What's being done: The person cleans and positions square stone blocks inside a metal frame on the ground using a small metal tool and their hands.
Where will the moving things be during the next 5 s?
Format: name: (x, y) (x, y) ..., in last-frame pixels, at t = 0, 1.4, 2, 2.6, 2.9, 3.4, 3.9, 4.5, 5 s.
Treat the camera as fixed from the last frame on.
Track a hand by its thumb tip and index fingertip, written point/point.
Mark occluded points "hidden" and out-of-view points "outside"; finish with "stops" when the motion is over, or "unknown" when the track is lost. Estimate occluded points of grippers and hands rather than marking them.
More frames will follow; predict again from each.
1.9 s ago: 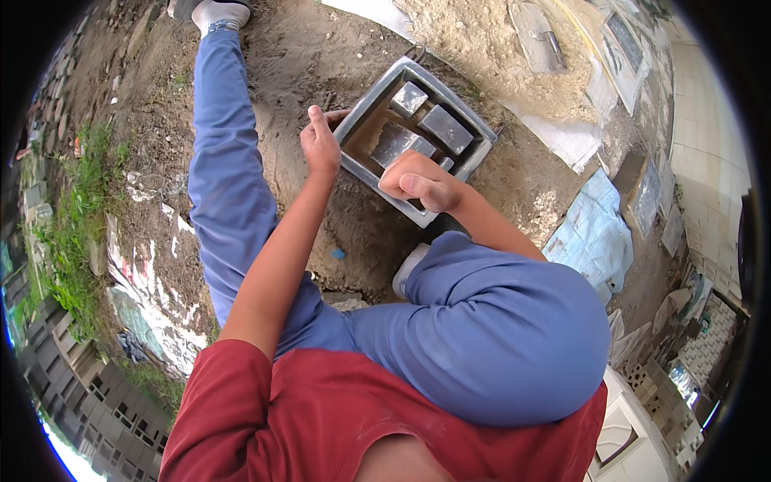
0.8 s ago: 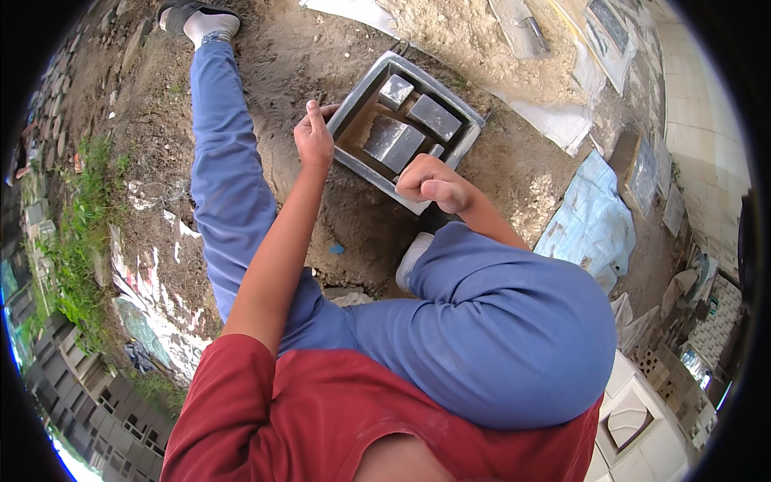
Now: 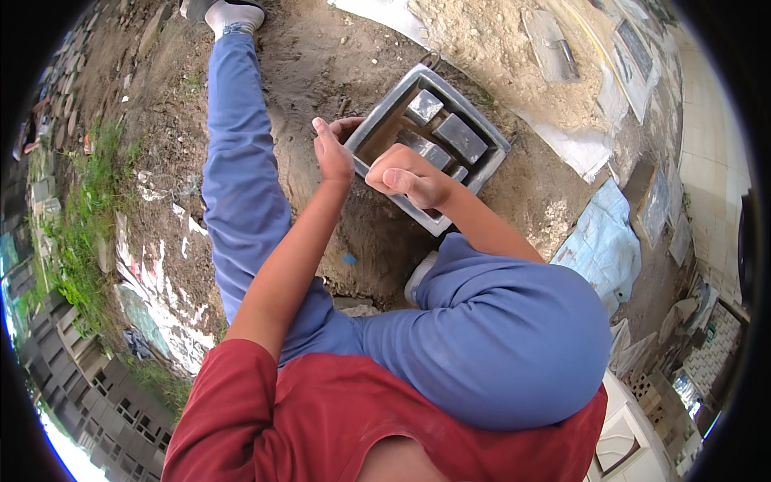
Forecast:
small metal scraper with green handle: hidden (469, 213) (452, 214) (457, 203) (467, 190) (501, 155) (543, 179) hidden hidden
left hand: (311, 118)/(363, 119) (325, 110)/(361, 115) (326, 110)/(361, 117) (338, 107)/(362, 116) (345, 109)/(359, 115) (344, 108)/(357, 113) (439, 175)/(442, 128) (439, 160)/(413, 113) (446, 146)/(413, 116)
right hand: (383, 178)/(406, 183) (551, 209)/(514, 226) (485, 202)/(482, 225) (478, 186)/(483, 212) (487, 175)/(495, 198) (518, 134)/(521, 162) (587, 181)/(567, 203) (599, 283)/(587, 301) (586, 294)/(575, 311)

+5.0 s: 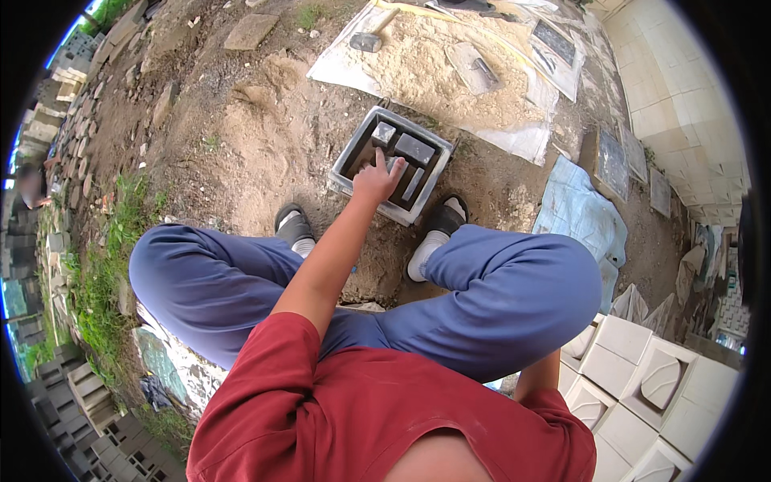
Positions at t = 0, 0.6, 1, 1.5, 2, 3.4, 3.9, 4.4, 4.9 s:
small metal scraper with green handle: hidden (484, 166) (478, 156) (482, 134) (483, 141) (476, 135) stops
flat rectangular plastering trowel: (473, 67) (473, 67) (473, 67) (473, 67) (473, 67) (462, 83) (472, 48) (491, 90) (457, 85)
left hand: (404, 162)/(378, 150) (385, 159)/(363, 158) (389, 168)/(364, 155) (396, 139)/(390, 143) (417, 102)/(414, 101) (402, 90)/(396, 100) stops
right hand: (557, 240)/(555, 260) (505, 148)/(508, 171) (486, 125)/(488, 147) (519, 110)/(513, 130) (538, 131)/(528, 135) (458, 75)/(462, 75) (473, 48)/(476, 47) (496, 81)/(501, 87) (452, 74)/(456, 76)

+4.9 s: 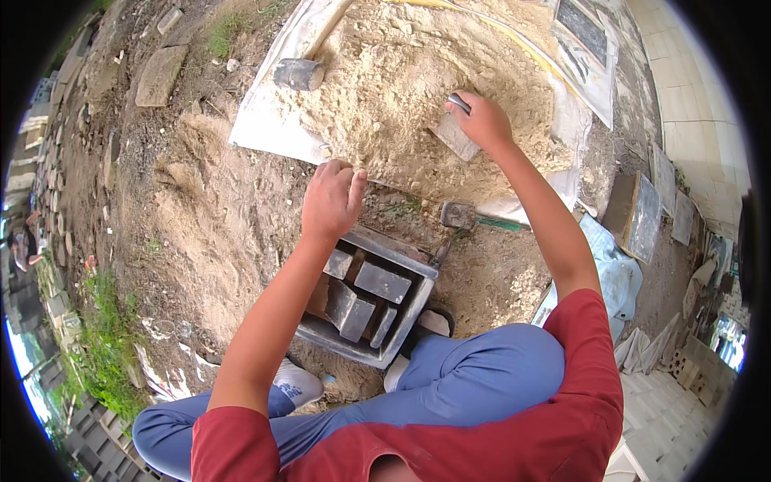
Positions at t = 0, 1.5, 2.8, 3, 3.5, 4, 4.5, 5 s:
flat rectangular plastering trowel: (455, 127) (480, 154) (439, 101) (449, 120) (485, 163) (447, 120) (484, 151) (497, 177)
left hand: (364, 173)/(353, 182) (369, 176)/(352, 182) (365, 170)/(356, 178) (360, 172)/(351, 179) (367, 177)/(357, 181) (363, 176)/(353, 182) (340, 175)/(350, 179) (311, 270)/(316, 235)
right hand: (448, 109)/(454, 107) (477, 142)/(486, 143) (446, 96)/(451, 96) (457, 117)/(466, 117) (495, 159)/(503, 150) (440, 104)/(448, 97) (485, 129)/(492, 121) (512, 156)/(523, 135)

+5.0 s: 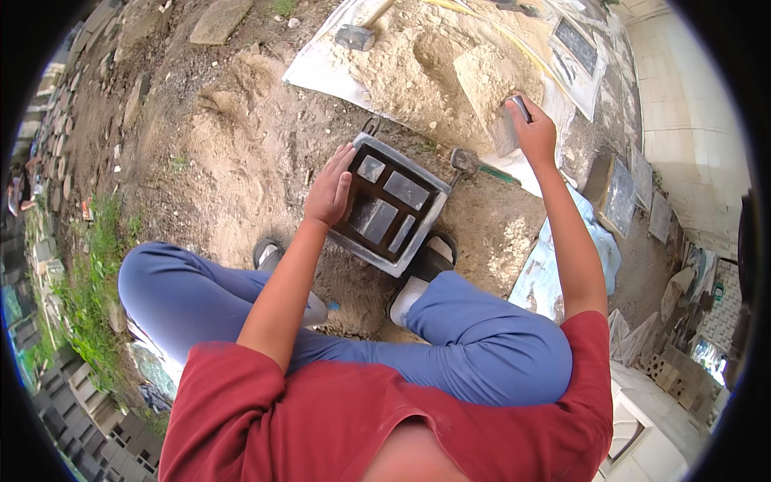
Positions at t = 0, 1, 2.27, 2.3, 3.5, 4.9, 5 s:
flat rectangular plastering trowel: (498, 108) (414, 223) (450, 219) (449, 218) (462, 226) stops
left hand: (349, 169)/(355, 148) (351, 210)/(341, 172) (376, 193)/(361, 173) (375, 192)/(361, 173) (338, 209)/(339, 200) (362, 200)/(351, 189) (362, 196)/(355, 185)
right hand: (508, 103)/(515, 94) (406, 213)/(419, 201) (442, 205)/(454, 198) (442, 205)/(454, 197) (453, 217)/(460, 205) stops

